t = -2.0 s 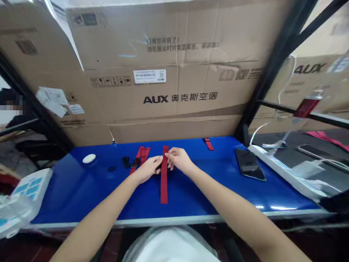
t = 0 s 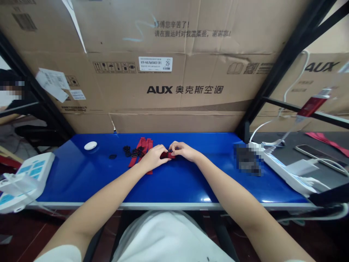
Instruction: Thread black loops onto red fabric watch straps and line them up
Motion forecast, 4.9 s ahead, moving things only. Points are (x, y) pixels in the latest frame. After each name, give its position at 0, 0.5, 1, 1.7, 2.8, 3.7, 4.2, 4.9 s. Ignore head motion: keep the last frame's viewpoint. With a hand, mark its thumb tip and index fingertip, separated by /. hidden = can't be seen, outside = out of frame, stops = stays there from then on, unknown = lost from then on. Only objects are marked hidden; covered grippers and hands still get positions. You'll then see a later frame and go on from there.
red fabric watch strap: (168, 155) (168, 154) (165, 155) (170, 143) (177, 147) (186, 154) (168, 152) (176, 147)
black plastic loop: hidden hidden hidden hidden hidden (157, 149) (167, 152) hidden
left hand: (171, 159)/(169, 155) (170, 159)/(171, 151) (169, 159)/(169, 152) (171, 156)/(171, 152) (158, 150)/(158, 154) (164, 151)/(159, 147) (167, 153)/(167, 146) (149, 161)/(147, 155)
right hand: (170, 154)/(174, 155) (170, 153)/(172, 154) (168, 152)/(170, 153) (172, 145)/(173, 145) (191, 135)/(192, 136) (168, 153)/(172, 153) (167, 150)/(169, 148) (172, 141)/(174, 143)

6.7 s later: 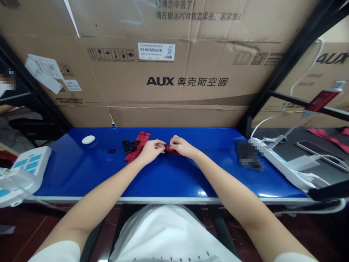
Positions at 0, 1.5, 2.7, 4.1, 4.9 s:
red fabric watch strap: (170, 150) (169, 140) (167, 151) (165, 143) (167, 146)
black plastic loop: (165, 148) (160, 143) hidden hidden hidden
left hand: (167, 149)/(166, 145) (158, 145)/(158, 144) (168, 146)/(166, 147) (168, 148)/(162, 142) (163, 146)/(160, 145)
right hand: (170, 147)/(172, 148) (178, 144)/(179, 140) (166, 151)/(169, 154) (167, 149)/(164, 140) (173, 149)/(169, 145)

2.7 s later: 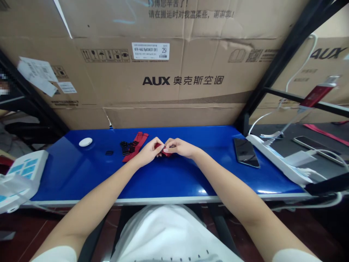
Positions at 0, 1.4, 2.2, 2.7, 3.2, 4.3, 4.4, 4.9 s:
red fabric watch strap: (165, 151) (163, 143) (165, 146) (163, 144) (166, 145) (163, 141) stops
pile of red straps: (136, 146) (136, 146) (136, 146) (127, 146) (125, 149) stops
left hand: (166, 146)/(163, 147) (166, 148)/(159, 142) (161, 146)/(158, 145) (148, 143)/(146, 137) (162, 151)/(167, 148) (159, 146)/(158, 139) (159, 146)/(158, 139) unknown
right hand: (164, 151)/(166, 154) (165, 149)/(161, 140) (171, 149)/(167, 144) (171, 142)/(163, 137) (170, 147)/(165, 144) unknown

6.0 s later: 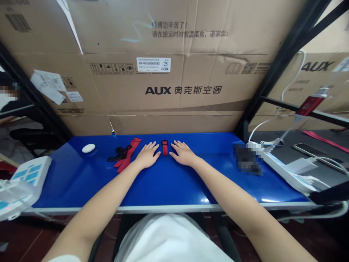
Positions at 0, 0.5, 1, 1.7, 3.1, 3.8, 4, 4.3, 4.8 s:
red fabric watch strap: (165, 148) (165, 148) (171, 143) (193, 136) (193, 139) stops
red fabric watch strap: hidden hidden hidden hidden (174, 158) (172, 154) (172, 154) (172, 153) (169, 153)

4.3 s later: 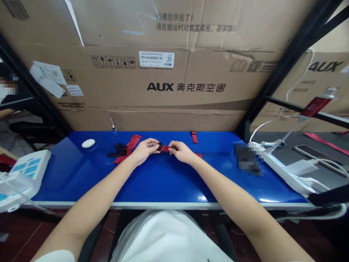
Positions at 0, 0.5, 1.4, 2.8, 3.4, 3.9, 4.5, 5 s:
red fabric watch strap: (172, 151) (169, 150) (172, 149) (168, 152) (167, 153) (167, 146) (167, 152) (162, 148)
black plastic loop: hidden hidden hidden (163, 149) (164, 151) (164, 152) (161, 160) hidden
left hand: (161, 146)/(158, 143) (160, 150)/(157, 146) (134, 152)/(129, 147) (165, 152)/(164, 149) (165, 152)/(165, 150) (166, 152)/(163, 150) (162, 159)/(160, 158) (159, 143)/(155, 145)

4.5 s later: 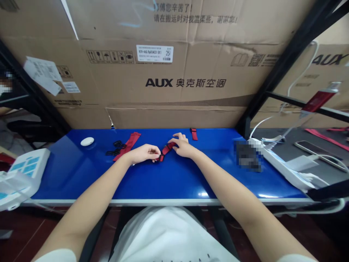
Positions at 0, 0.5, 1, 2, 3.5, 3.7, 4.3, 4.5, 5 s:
red fabric watch strap: (167, 149) (161, 146) (164, 150) (163, 145) (163, 143) (165, 144) (165, 146) (162, 146) (163, 141)
left hand: (161, 156)/(160, 156) (158, 140)/(154, 142) (163, 144)/(160, 146) (165, 148)/(165, 144) (164, 147)/(162, 141) (165, 147)/(161, 142) (159, 148)/(159, 146) (159, 149)/(162, 149) (165, 153)/(168, 147)
right hand: (175, 148)/(169, 143) (166, 145)/(163, 144) (165, 149)/(167, 152) (167, 147)/(168, 148) (164, 150)/(162, 142) (164, 149)/(162, 141) (169, 150)/(166, 142) (171, 144)/(170, 137) (170, 147)/(169, 140)

